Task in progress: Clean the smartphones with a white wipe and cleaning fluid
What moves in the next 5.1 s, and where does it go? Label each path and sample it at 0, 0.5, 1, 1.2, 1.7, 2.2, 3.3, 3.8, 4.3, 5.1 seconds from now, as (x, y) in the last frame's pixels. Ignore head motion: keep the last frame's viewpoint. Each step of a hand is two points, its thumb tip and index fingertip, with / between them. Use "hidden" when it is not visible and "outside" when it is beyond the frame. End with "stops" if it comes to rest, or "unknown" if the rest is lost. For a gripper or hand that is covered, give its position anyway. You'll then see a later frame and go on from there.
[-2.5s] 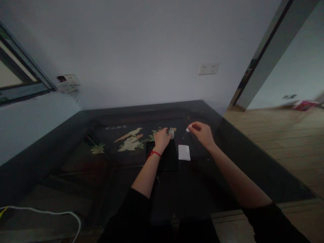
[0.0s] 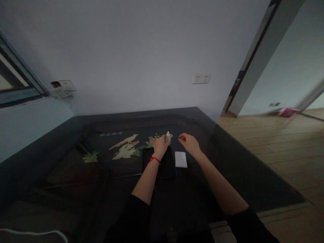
white wipe: (181, 159) (179, 158) (178, 155) (178, 154) (177, 141) (168, 144) (165, 150) (167, 147) (164, 160) (167, 154)
black phone case with charm: (148, 157) (150, 164) (148, 161) (149, 158) (165, 163) (168, 168) (168, 167) (166, 165) (158, 157) (163, 161)
left hand: (169, 142)/(166, 137) (144, 155)/(139, 158) (141, 155)/(141, 155) (143, 152)/(142, 149) (162, 159)/(159, 149) (164, 158)/(163, 150) (159, 154)/(167, 153) (159, 152)/(167, 151) (151, 152)/(151, 145) (153, 151)/(160, 146)
right hand: (178, 140)/(179, 139) (182, 161)/(184, 155) (179, 156)/(179, 150) (180, 157)/(179, 149) (180, 146)/(175, 139) (169, 150)/(163, 147) (167, 154)/(160, 152) (173, 151)/(166, 150) (164, 159)/(158, 158) (171, 156)/(164, 154)

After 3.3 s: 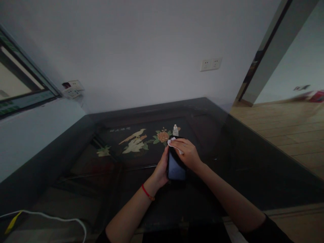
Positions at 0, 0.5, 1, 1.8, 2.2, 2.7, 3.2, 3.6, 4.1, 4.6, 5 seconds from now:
white wipe: (173, 143) (175, 140) (173, 153) (176, 147) (175, 145) (174, 148) (170, 147) (175, 142) (176, 142) (178, 142) (179, 141)
black phone case with charm: (177, 160) (175, 159) (166, 150) (171, 154) (175, 162) (172, 163) (169, 152) (174, 158) (175, 159) (172, 156) (175, 157)
left hand: (168, 147)/(175, 146) (167, 146)/(175, 144) (159, 145)/(159, 139) (160, 144)/(168, 139) (166, 145)/(174, 143) (163, 144)/(175, 144) (162, 145)/(160, 137) (166, 146)/(169, 141) (167, 147)/(171, 141) (164, 144)/(174, 142) (169, 148)/(176, 144)
right hand: (175, 147)/(168, 145) (182, 144)/(174, 143) (172, 152)/(167, 151) (180, 149)/(172, 147) (180, 147)/(172, 146) (181, 150)/(170, 150) (174, 151)/(167, 149) (178, 146)/(171, 143) (178, 145)/(171, 142) (182, 145)/(174, 142) (179, 142)/(173, 138)

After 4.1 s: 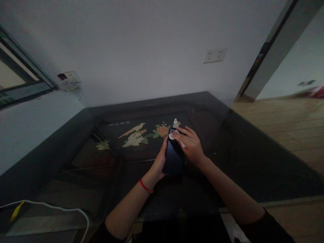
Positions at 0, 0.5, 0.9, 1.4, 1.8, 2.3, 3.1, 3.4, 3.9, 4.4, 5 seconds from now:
white wipe: (176, 136) (178, 136) (179, 135) (173, 142) (164, 160) (171, 154) (171, 156) (168, 156) (167, 148) (170, 142) (171, 141)
black phone case with charm: (175, 153) (172, 150) (175, 151) (174, 149) (159, 138) (161, 140) (157, 140) (156, 140) (169, 145) (170, 145) (166, 144)
left hand: (167, 141)/(171, 135) (163, 138)/(174, 136) (168, 142)/(175, 138) (166, 142)/(171, 137) (150, 137)/(161, 132) (154, 136)/(153, 129) unknown
right hand: (178, 139)/(171, 136) (182, 139)/(174, 137) (180, 136)/(174, 132) (173, 142)/(167, 141) (163, 159)/(157, 159) (172, 151)/(166, 151) (170, 155)/(166, 155) (167, 155)/(161, 152) (174, 150)/(162, 147) (177, 145)/(166, 139) (178, 145)/(167, 139)

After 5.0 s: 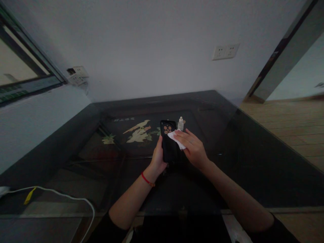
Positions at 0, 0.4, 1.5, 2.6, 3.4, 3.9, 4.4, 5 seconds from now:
white wipe: (176, 138) (168, 150) (191, 130) (198, 128) (194, 126) (174, 140) (160, 159) (167, 155)
black phone case with charm: (170, 142) (161, 138) (172, 146) (177, 144) (179, 146) (162, 135) (155, 135) (155, 136)
left hand: (162, 137)/(172, 135) (154, 135)/(164, 132) (168, 139)/(175, 138) (176, 148)/(178, 134) (172, 143)/(177, 139) (154, 134)/(160, 130) (146, 133)/(156, 126) (147, 130)/(160, 131)
right hand: (183, 143)/(172, 136) (172, 153)/(163, 149) (194, 134)/(186, 129) (195, 127)/(191, 127) (195, 128)/(190, 122) (178, 146)/(171, 136) (167, 162)/(157, 155) (176, 156)/(163, 153)

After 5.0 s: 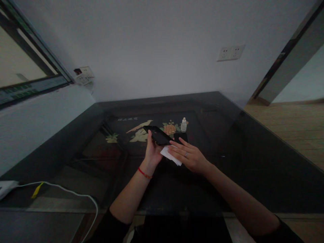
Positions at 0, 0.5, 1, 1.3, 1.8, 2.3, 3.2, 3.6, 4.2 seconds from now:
white wipe: (170, 155) (183, 137) (191, 130) (190, 129) (177, 140) (168, 158) (179, 152) (176, 145) (187, 134)
black phone case with charm: (158, 136) (169, 139) (174, 142) (177, 145) (180, 151) (171, 140) (165, 139) (171, 142) (176, 145)
left hand: (151, 130)/(163, 131) (168, 137)/(171, 138) (170, 139)/(174, 132) (176, 142)/(178, 135) (169, 138)/(182, 138) (155, 134)/(173, 131) (157, 135)/(171, 131) (163, 136)/(177, 135) (167, 136)/(182, 136)
right hand: (178, 157)/(166, 153) (186, 139)/(180, 133) (193, 134)/(188, 126) (195, 137)/(188, 126) (184, 145)/(172, 139) (175, 165)/(164, 160) (182, 157)/(174, 153) (181, 150)/(172, 144) (191, 140)/(184, 132)

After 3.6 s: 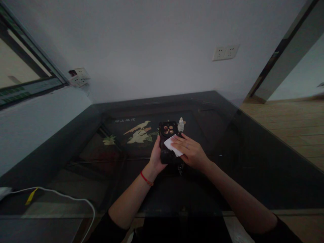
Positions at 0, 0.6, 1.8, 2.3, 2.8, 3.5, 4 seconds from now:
white wipe: (173, 145) (184, 134) (173, 145) (170, 145) (175, 145) (170, 159) (193, 132)
black phone case with charm: (169, 142) (173, 146) (173, 147) (175, 147) (171, 144) (166, 142) (158, 146)
left hand: (161, 137)/(174, 135) (164, 137)/(179, 137) (162, 137)/(175, 136) (162, 138)/(176, 138) (158, 136)/(171, 134) (156, 136)/(170, 134) (156, 140)/(156, 132)
right hand: (179, 151)/(169, 145) (188, 140)/(181, 132) (179, 152)/(169, 147) (176, 151)/(166, 146) (180, 152)/(170, 147) (176, 162)/(164, 160) (194, 132)/(191, 134)

